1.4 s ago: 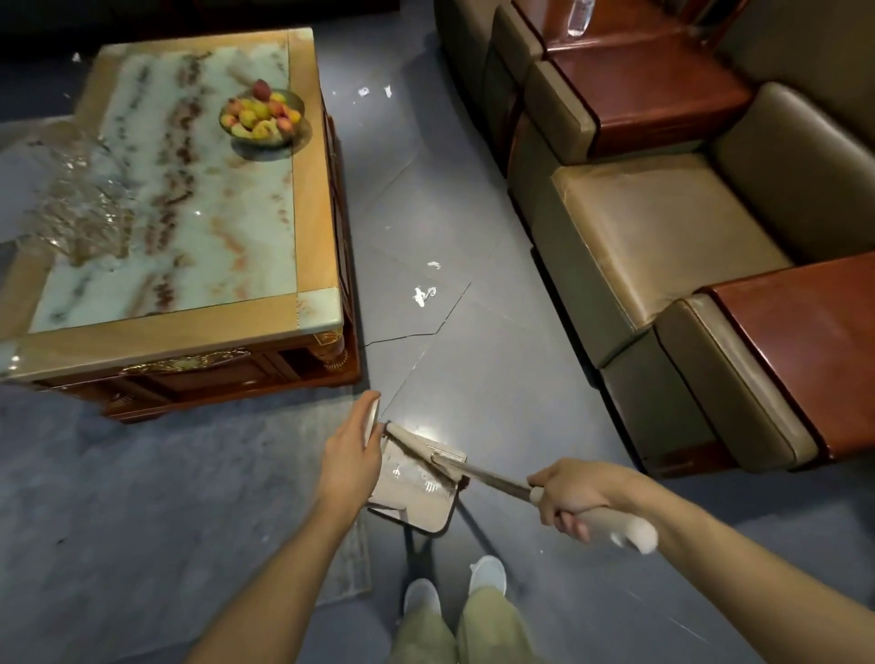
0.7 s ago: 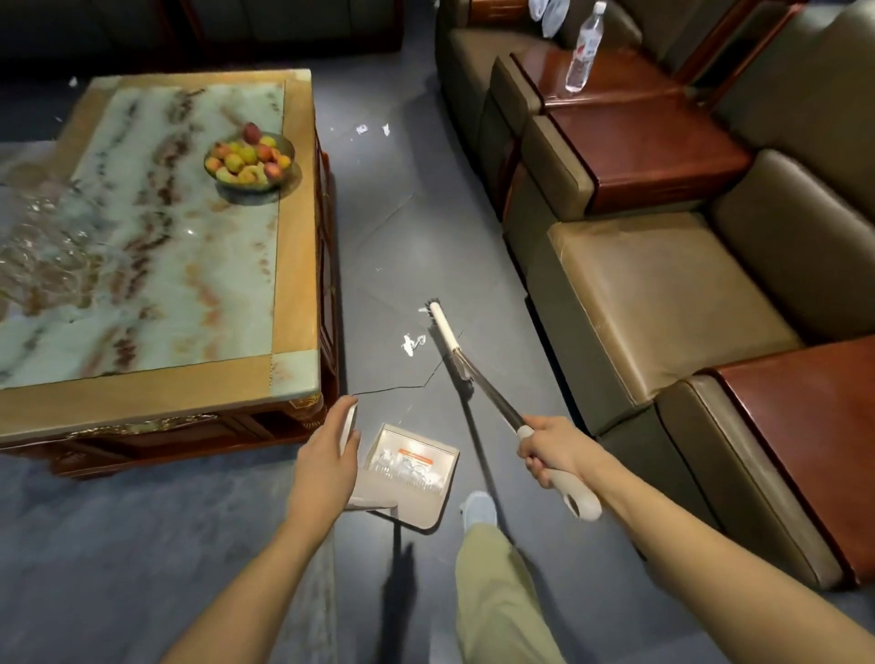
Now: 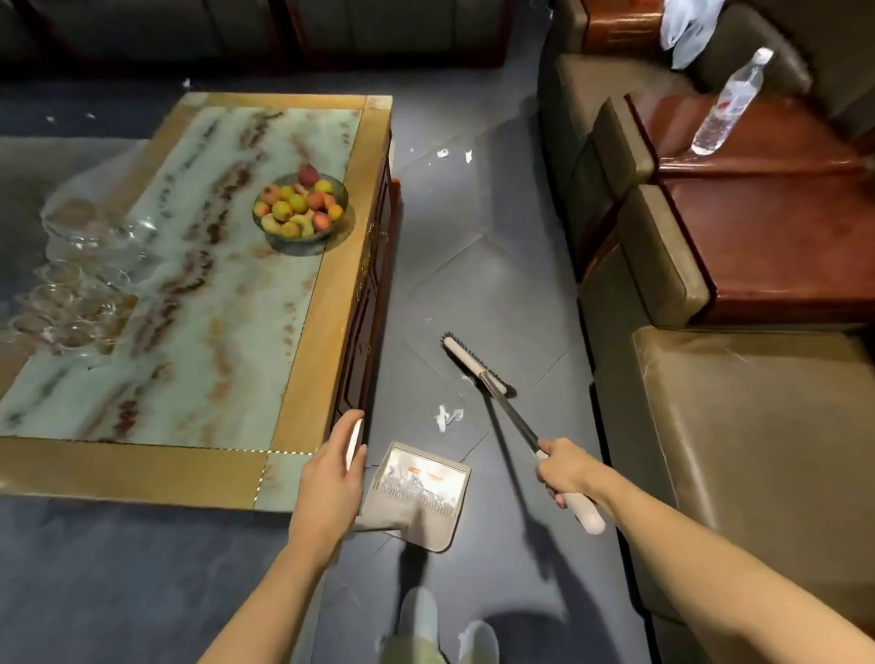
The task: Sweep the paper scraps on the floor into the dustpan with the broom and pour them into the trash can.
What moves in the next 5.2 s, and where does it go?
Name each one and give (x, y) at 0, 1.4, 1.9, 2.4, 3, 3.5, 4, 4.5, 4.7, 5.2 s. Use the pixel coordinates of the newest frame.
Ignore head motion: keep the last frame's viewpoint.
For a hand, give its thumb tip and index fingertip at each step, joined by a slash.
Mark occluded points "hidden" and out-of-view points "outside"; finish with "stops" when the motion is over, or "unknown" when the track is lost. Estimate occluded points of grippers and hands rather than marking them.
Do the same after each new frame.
long-handled broom with white grip: (511, 413) (469, 218) (463, 231) (458, 265) (512, 120) (499, 50) (485, 22) (464, 11) (457, 16) outside
beige long-handled dustpan: (416, 497) (413, 255) (405, 266) (396, 292) (451, 156) (449, 69) (438, 28) (441, 9) stops
left hand: (362, 445)/(364, 409) (375, 218)/(374, 199) (373, 234)/(375, 214) (371, 243)/(372, 221) (417, 132)/(413, 116) (419, 45)/(415, 33) (419, 20)/(420, 2) (421, 4)/outside stops
right hand: (554, 471)/(536, 454) (490, 242)/(487, 238) (490, 254)/(488, 262) (504, 278)/(495, 273) (540, 141)/(536, 141) (520, 66)/(516, 66) (500, 39)/(496, 44) (484, 19)/(483, 21) (480, 18)/(478, 28) outside

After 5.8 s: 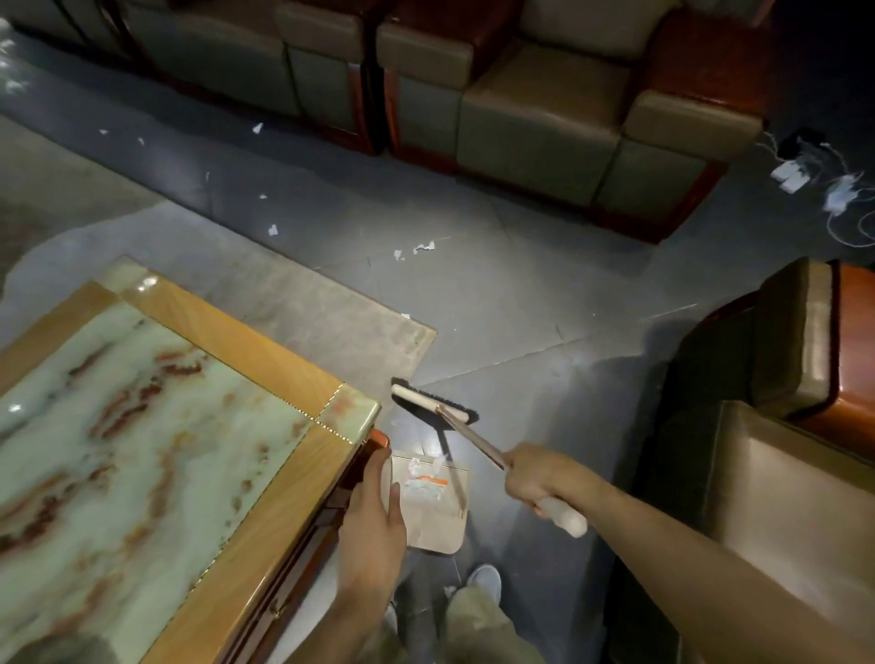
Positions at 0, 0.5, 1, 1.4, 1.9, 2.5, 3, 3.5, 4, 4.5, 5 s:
long-handled broom with white grip: (476, 440) (527, 536) (593, 481) (597, 406) (532, 445) (600, 363) (680, 243) (632, 228) (593, 222) (553, 229) (568, 164)
beige long-handled dustpan: (428, 501) (437, 548) (463, 510) (468, 464) (450, 448) (487, 368) (548, 271) (547, 252) (521, 250) (516, 250) (548, 240)
left hand: (397, 481)/(387, 443) (401, 485)/(395, 450) (418, 474)/(416, 438) (418, 431)/(417, 406) (418, 390)/(419, 363) (457, 326)/(461, 298) (503, 244)/(502, 224) (495, 220)/(493, 201) (484, 231)/(476, 213) (485, 218)/(482, 203) (515, 238)/(494, 229)
right hand: (524, 494)/(512, 491) (585, 576)/(574, 578) (665, 544)/(634, 516) (643, 443)/(636, 449) (583, 512)/(569, 500) (657, 398)/(638, 392) (708, 276)/(710, 269) (638, 260)/(642, 249) (623, 248)/(613, 259) (589, 247)/(587, 237) (606, 169)/(605, 167)

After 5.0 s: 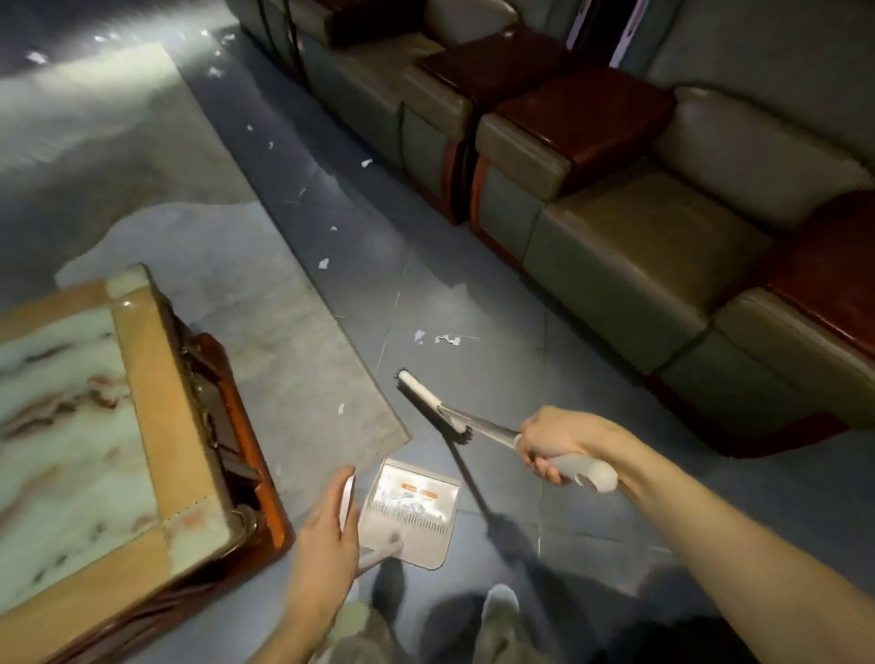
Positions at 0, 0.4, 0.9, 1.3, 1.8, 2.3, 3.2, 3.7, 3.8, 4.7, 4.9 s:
long-handled broom with white grip: (481, 426) (405, 400) (436, 447) (379, 438) (380, 588) (357, 645) outside outside outside (521, 305) (516, 289)
beige long-handled dustpan: (409, 513) (377, 529) (355, 536) (320, 574) (312, 613) outside outside outside outside (449, 377) (443, 340)
left hand: (360, 496)/(352, 463) (311, 554)/(292, 523) (283, 524)/(262, 494) (257, 575)/(238, 545) (242, 590)/(217, 558) outside outside outside outside (397, 364)/(386, 341) (404, 322)/(395, 300)
right hand: (532, 457)/(525, 459) (453, 426)/(448, 433) (508, 433)/(482, 435) (448, 441)/(432, 449) (456, 585)/(422, 577) (443, 582)/(406, 597) outside outside outside (564, 331)/(554, 338) (556, 317)/(551, 317)

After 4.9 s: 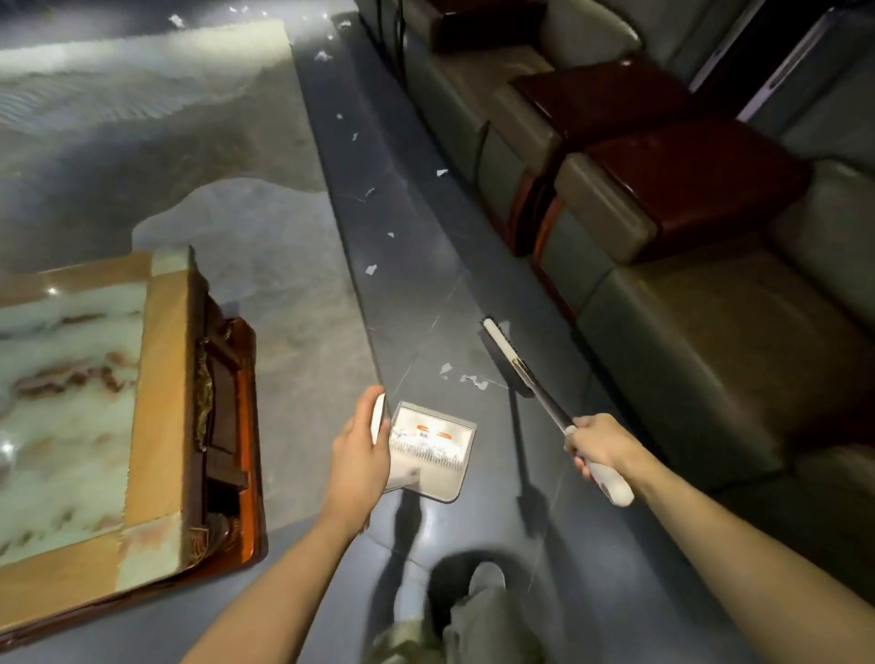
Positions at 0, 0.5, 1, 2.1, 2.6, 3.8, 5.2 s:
long-handled broom with white grip: (540, 394) (524, 345) (543, 342) (529, 279) (492, 266) (522, 201) (427, 131)
beige long-handled dustpan: (427, 452) (457, 374) (496, 344) (479, 282) (469, 289) (487, 248) (397, 139)
left hand: (386, 419)/(384, 388) (425, 325)/(425, 302) (466, 299)/(465, 280) (435, 253)/(429, 229) (438, 285)/(419, 267) (438, 228)/(422, 211) (363, 126)/(349, 119)
right hand: (579, 449)/(575, 439) (555, 385)/(554, 389) (587, 380)/(576, 357) (583, 312)/(554, 289) (543, 280)/(520, 277) (575, 205)/(540, 210) (459, 127)/(455, 142)

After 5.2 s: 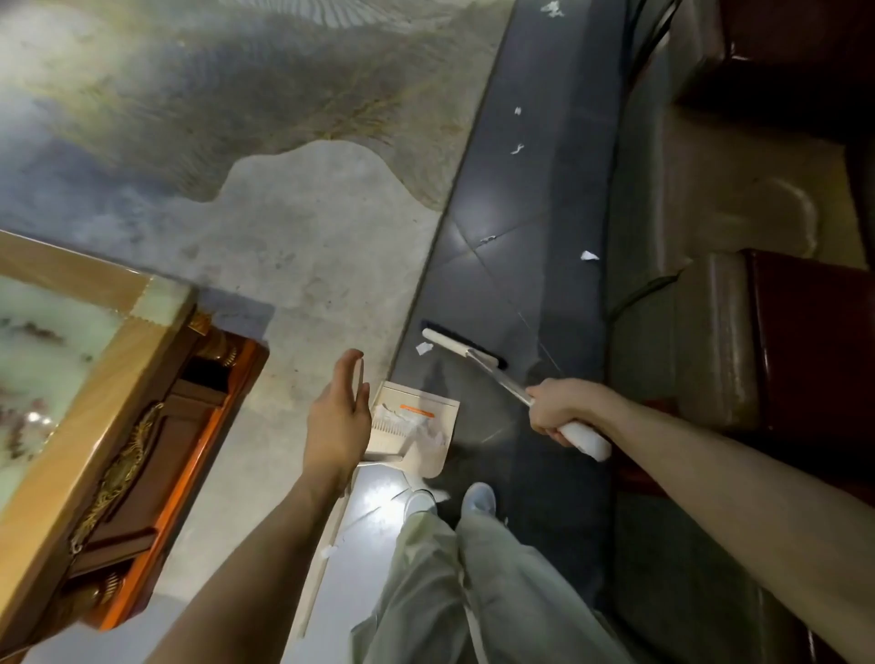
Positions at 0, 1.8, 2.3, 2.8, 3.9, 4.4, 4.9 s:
long-handled broom with white grip: (503, 379) (641, 169) (604, 120) (545, 137) outside outside outside
beige long-handled dustpan: (410, 429) (556, 165) (528, 131) (512, 130) outside outside outside
triangular white paper scrap: (589, 256) hidden (500, 250) hidden hidden hidden hidden
left hand: (366, 380)/(358, 347) (512, 138)/(502, 119) (497, 95)/(490, 80) (494, 97)/(490, 75) outside outside outside
right hand: (548, 426)/(540, 415) (665, 200)/(656, 204) (641, 139)/(629, 138) (578, 147)/(562, 164) outside outside outside

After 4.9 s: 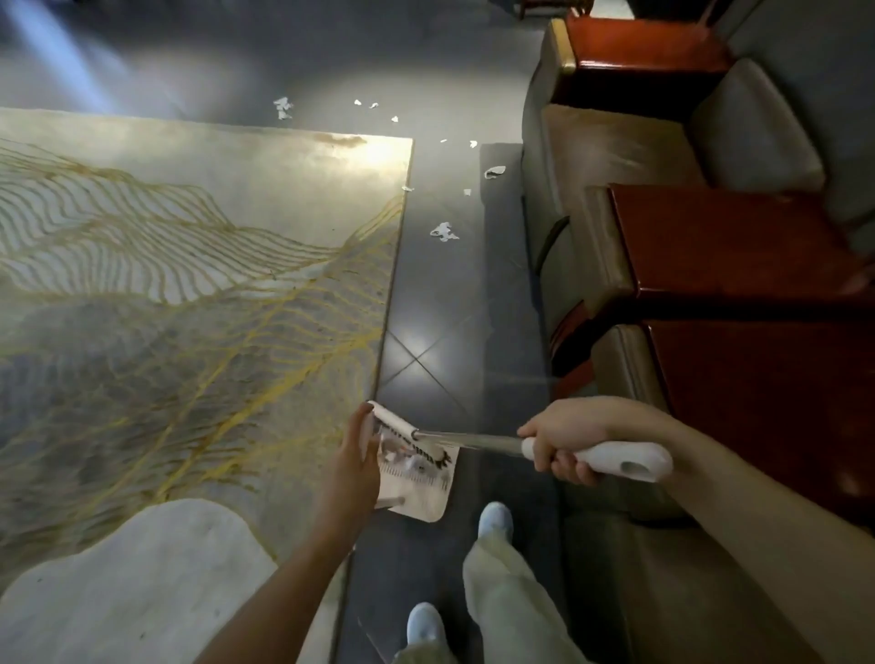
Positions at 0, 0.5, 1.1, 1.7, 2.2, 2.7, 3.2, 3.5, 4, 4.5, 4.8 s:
long-handled broom with white grip: (476, 442) (506, 196) (484, 99) (471, 102) (490, 46) (461, 31) (474, 36) (492, 15) (516, 40) (497, 56) (490, 33)
beige long-handled dustpan: (414, 479) (452, 248) (447, 132) (447, 105) (449, 77) (444, 51) (447, 48) (455, 43) (469, 40) (471, 42) (467, 32)
curled white paper scrap: (495, 171) (495, 171) (495, 171) (495, 171) (495, 171) (495, 171) (495, 171) (495, 171) (498, 36) hidden hidden
left hand: (373, 432)/(375, 399) (414, 225)/(407, 209) (422, 106)/(414, 95) (424, 81)/(418, 73) (423, 57)/(415, 51) (423, 31)/(417, 25) (430, 29)/(425, 23) (438, 27)/(433, 21) (451, 29)/(447, 25) (453, 26)/(450, 21) (449, 15)/(446, 10)
right hand: (536, 464)/(519, 450) (537, 210)/(521, 216) (506, 111)/(503, 118) (490, 105)/(487, 119) (515, 41)/(507, 58) (482, 34)/(479, 45) (501, 25)/(493, 44) (520, 5)/(506, 21) (530, 50)/(532, 58) (516, 57)/(510, 72) (510, 37)/(499, 48)

